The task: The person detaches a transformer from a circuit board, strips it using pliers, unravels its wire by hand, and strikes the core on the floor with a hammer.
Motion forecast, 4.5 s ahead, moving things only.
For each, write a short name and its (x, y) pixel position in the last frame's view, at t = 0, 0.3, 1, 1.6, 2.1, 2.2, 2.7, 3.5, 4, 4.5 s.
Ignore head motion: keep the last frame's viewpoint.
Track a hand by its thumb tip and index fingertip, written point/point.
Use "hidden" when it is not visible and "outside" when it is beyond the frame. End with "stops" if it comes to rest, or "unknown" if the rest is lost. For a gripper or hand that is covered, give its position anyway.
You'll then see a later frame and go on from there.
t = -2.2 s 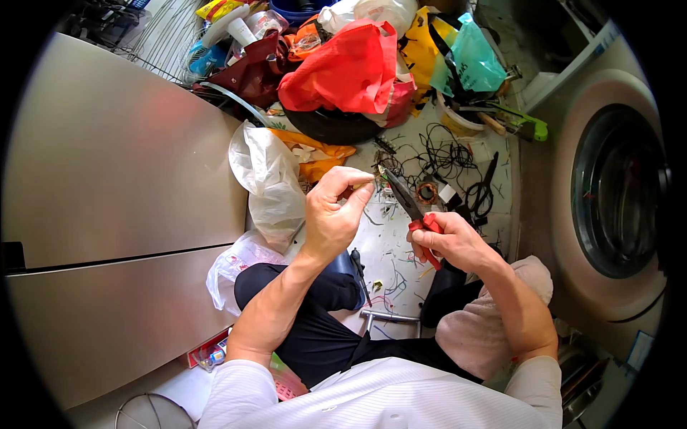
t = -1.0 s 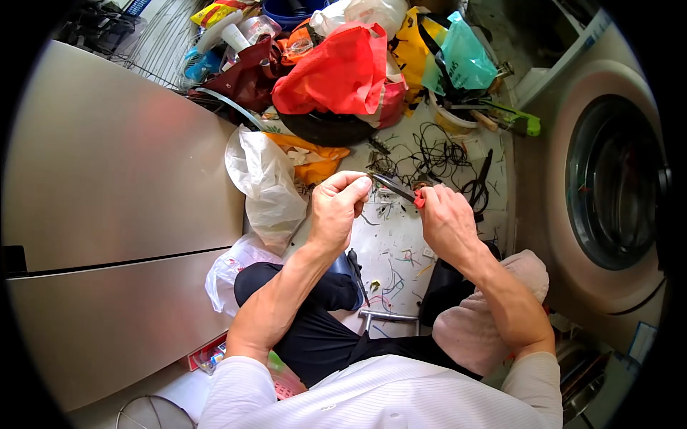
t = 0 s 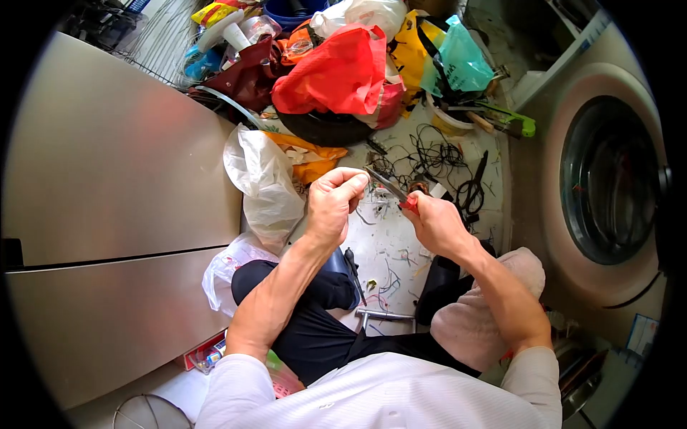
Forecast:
red-handled pliers: (405, 199) (401, 199) (405, 197) (412, 193) (410, 199) (410, 199) (408, 209) (401, 209) (396, 213) (404, 201)
left hand: (363, 177)/(367, 176) (357, 179)/(362, 177) (358, 168)/(369, 158) (346, 166)/(366, 152) (354, 170)/(367, 161) (358, 173)/(370, 162) (365, 178)/(376, 166) (355, 176)/(372, 165) (372, 189)/(365, 189) (377, 177)/(360, 195)
right hand: (408, 210)/(414, 208) (403, 214)/(409, 211) (407, 208)/(413, 204) (412, 205)/(416, 202) (413, 214)/(417, 208) (414, 213)/(417, 207) (407, 221)/(410, 225) (398, 226)/(413, 239) (389, 232)/(401, 239) (412, 210)/(417, 206)

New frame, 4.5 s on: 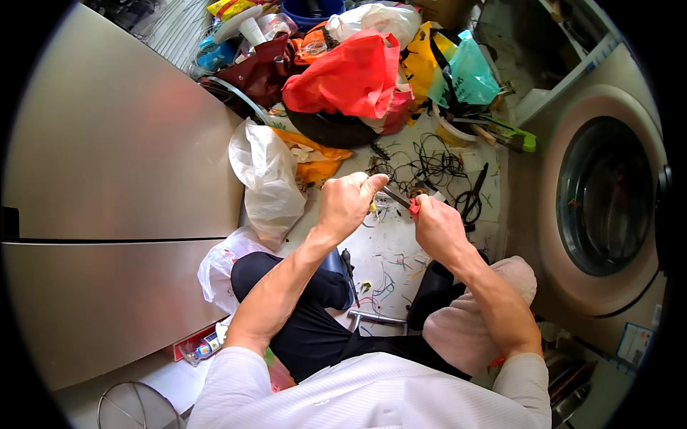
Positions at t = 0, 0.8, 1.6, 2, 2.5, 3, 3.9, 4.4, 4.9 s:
red-handled pliers: (408, 204) (405, 207) (409, 199) (416, 190) (426, 184) (459, 150) (408, 251) (393, 262) (393, 262)
small yellow transformer: (372, 207) (374, 205) (377, 199) (385, 183) (372, 187) (361, 191) (357, 182) (389, 196) (415, 212)
thin copper wire strand: hidden hidden hidden hidden hidden hidden hidden (418, 172) (438, 180)
left hand: (386, 177)/(367, 194) (357, 204)/(362, 212) (348, 182)/(339, 184) (379, 174)/(393, 172) (383, 180)/(387, 179) (370, 195)/(372, 194) (369, 186)/(373, 186) (396, 202)/(402, 199) (422, 217)/(427, 219)
right hand: (415, 212)/(419, 209) (405, 221)/(411, 219) (408, 215)/(415, 213) (415, 203)/(422, 200) (427, 192)/(434, 190) (458, 159)/(464, 161) (406, 258)/(411, 262) (436, 157)/(421, 145) (446, 166)/(432, 169)

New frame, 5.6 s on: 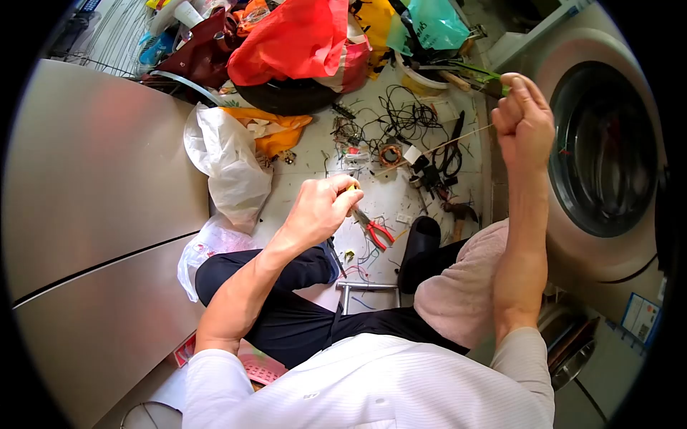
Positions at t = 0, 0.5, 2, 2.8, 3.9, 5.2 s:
small yellow transformer: (352, 189) (321, 195) (356, 191) (367, 178) (372, 203) (353, 169)
thin copper wire strand: (435, 148) (434, 147) hidden (450, 84) (422, 127) (400, 158)
left hand: (357, 193)/(357, 195) (323, 199)/(320, 198) (365, 195)/(366, 203) (371, 183)/(380, 175) (377, 211)/(383, 215) (340, 160)/(361, 170)
right hand: (518, 79)/(503, 74) (543, 83)/(532, 77) (444, 107)/(430, 105) (453, 109)/(440, 108) (429, 100)/(421, 104) (407, 139)/(402, 142)

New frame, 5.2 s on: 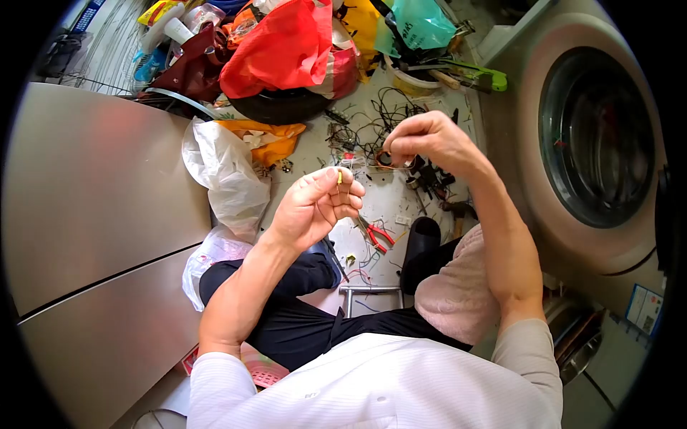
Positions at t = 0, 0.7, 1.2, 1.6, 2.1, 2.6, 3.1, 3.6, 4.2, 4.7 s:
small yellow transformer: (339, 177) hidden hidden (322, 167) (313, 156) (333, 166) (343, 172) stops
thin copper wire strand: (386, 163) (368, 168) (357, 148) hidden hidden hidden hidden hidden hidden hidden
left hand: (326, 170)/(348, 178) (326, 167)/(346, 169) (343, 176)/(354, 176) (332, 174)/(324, 160) (319, 159)/(325, 149) (336, 164)/(345, 163) (334, 167)/(350, 163) (330, 171)/(348, 161) (341, 184)/(341, 166) (347, 185)/(345, 167)
right hand: (392, 144)/(388, 147) (386, 174)/(384, 175) (374, 165)/(373, 173) (390, 172)/(392, 170) (371, 154)/(368, 145) (342, 186)/(345, 170) (360, 170)/(359, 168) (360, 167)/(353, 164) (354, 178)/(350, 171) (354, 171)/(349, 174)

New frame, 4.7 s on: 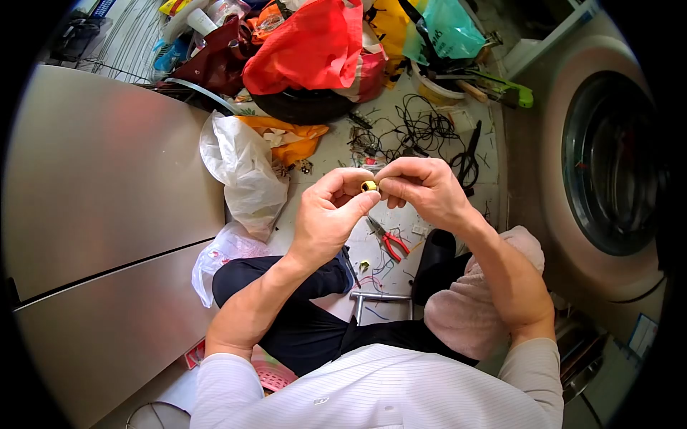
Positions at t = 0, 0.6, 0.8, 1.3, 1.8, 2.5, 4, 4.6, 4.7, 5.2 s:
small yellow transformer: (369, 187) (367, 179) (367, 178) (375, 182) (369, 178) (379, 177) (387, 187) (380, 192) (382, 193) (380, 185)
left hand: (376, 197)/(375, 178) (371, 186)/(373, 173) (368, 185)/(372, 171) (379, 190)/(380, 173) (367, 181)/(375, 170) (364, 168)/(384, 177) (388, 193)/(388, 188) (386, 202)/(377, 198) (387, 204)/(376, 196) (378, 193)/(376, 182)
right hand: (384, 183)/(378, 185) (392, 168)/(388, 171) (393, 160)/(385, 161) (389, 187)/(386, 189) (386, 183)/(383, 184) (395, 179)/(391, 184) (396, 192)/(388, 176) (390, 199)/(378, 185) (390, 200)/(379, 185) (394, 191)/(384, 179)

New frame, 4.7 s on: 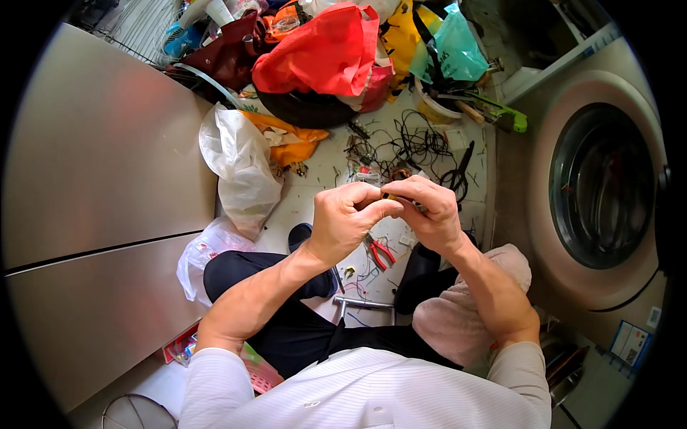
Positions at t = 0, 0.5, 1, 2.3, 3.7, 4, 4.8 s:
small yellow transformer: (388, 196) (386, 189) (387, 190) (391, 217) (385, 221) (387, 219) (396, 220)
wooden-handled claw hammer: hidden hidden hidden (458, 248) (412, 219) (414, 223) (408, 227)
left hand: (392, 206)/(382, 199) (383, 196)/(384, 185) (383, 196)/(386, 183) (392, 219)/(390, 214) (385, 225)/(382, 218) stops
right hand: (393, 204)/(387, 188) (399, 195)/(390, 184) (396, 193)/(389, 187) (449, 268)/(458, 269) (419, 237)/(423, 234) stops

